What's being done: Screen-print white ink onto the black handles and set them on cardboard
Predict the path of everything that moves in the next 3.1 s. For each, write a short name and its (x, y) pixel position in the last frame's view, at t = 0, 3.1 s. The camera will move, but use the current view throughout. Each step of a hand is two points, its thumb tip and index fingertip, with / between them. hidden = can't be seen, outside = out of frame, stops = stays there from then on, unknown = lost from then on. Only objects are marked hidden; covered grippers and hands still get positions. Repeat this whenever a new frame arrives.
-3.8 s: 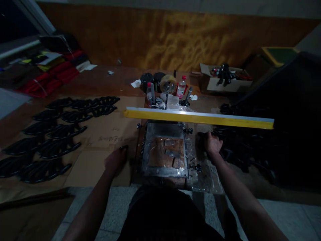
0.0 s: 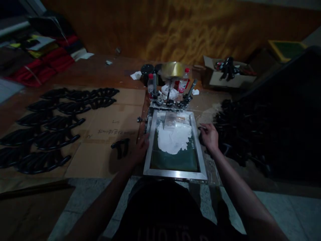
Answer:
aluminium screen-printing frame: (175, 144) (181, 141)
left hand: (148, 140)/(149, 135) (144, 127)/(151, 129)

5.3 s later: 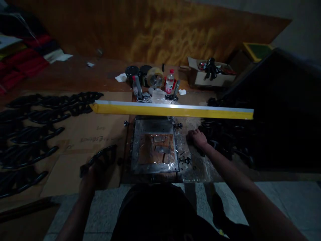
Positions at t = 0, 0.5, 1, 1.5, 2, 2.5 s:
aluminium screen-printing frame: (168, 109) (168, 109) (166, 145) (164, 144) (164, 144) (180, 118)
small ink squeegee: (159, 96) (159, 96) (159, 96) (157, 146) (156, 146) (162, 99)
black plastic handle: (193, 139) (155, 143) hidden hidden hidden (154, 146)
right hand: (193, 136)/(189, 136) (159, 145)/(155, 143) (181, 133)/(177, 128) (163, 146)/(158, 146) (160, 148)/(155, 144) (178, 121)/(179, 124)

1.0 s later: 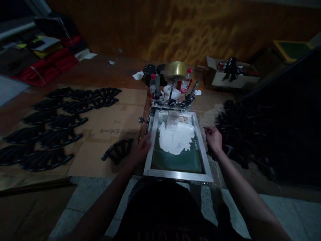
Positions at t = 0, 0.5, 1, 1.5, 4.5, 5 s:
aluminium screen-printing frame: (177, 145) (175, 143) (174, 143) (194, 118) (195, 97) (195, 97)
small ink squeegee: (173, 121) (170, 144) (170, 144) (180, 99) stops
white wiping tissue: hidden hidden hidden hidden (196, 129) (149, 155)
black plastic handle: hidden hidden hidden (171, 143) (158, 154) (149, 164)
left hand: (150, 141)/(151, 134) (153, 144)/(152, 138) (153, 144)/(150, 137) (144, 104)/(154, 109) (159, 160)/(155, 156) (155, 167)/(151, 166)
right hand: (194, 134)/(190, 129) (176, 145)/(171, 144) (173, 146)/(168, 142) (193, 122)/(193, 125) (196, 127)/(196, 125) (156, 158)/(146, 157)

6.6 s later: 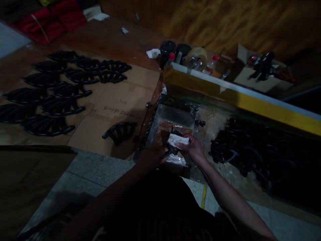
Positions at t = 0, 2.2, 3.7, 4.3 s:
aluminium screen-printing frame: (233, 97) (233, 97) (233, 97) (192, 140)
left hand: (167, 157)/(164, 152) (206, 148)/(204, 144) (147, 128)/(147, 128) (157, 120)/(161, 122)
right hand: (174, 142)/(179, 140) (223, 135)/(221, 131) (177, 134)/(171, 129) unknown

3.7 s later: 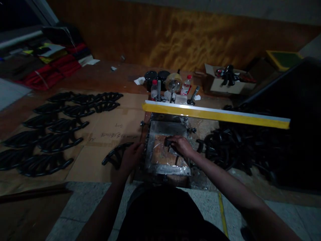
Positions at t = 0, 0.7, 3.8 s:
aluminium screen-printing frame: (203, 113) (183, 146) (184, 145)
left hand: (143, 145)/(144, 145) (151, 135)/(155, 136) (151, 138)/(154, 136)

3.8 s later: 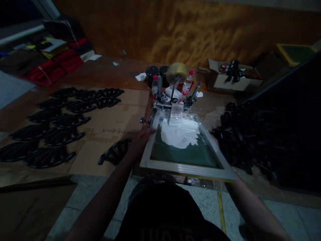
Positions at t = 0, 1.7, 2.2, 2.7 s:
aluminium screen-printing frame: (183, 142) (207, 112) (190, 103) (190, 103)
bunch of black handles: (115, 152) (115, 152) (107, 151) (104, 145)
left hand: (150, 134)/(154, 132) (151, 117)/(158, 120) unknown
right hand: (196, 136)/(194, 133) (177, 144)/(177, 142) (124, 154)/(125, 150) (122, 153)/(122, 147)

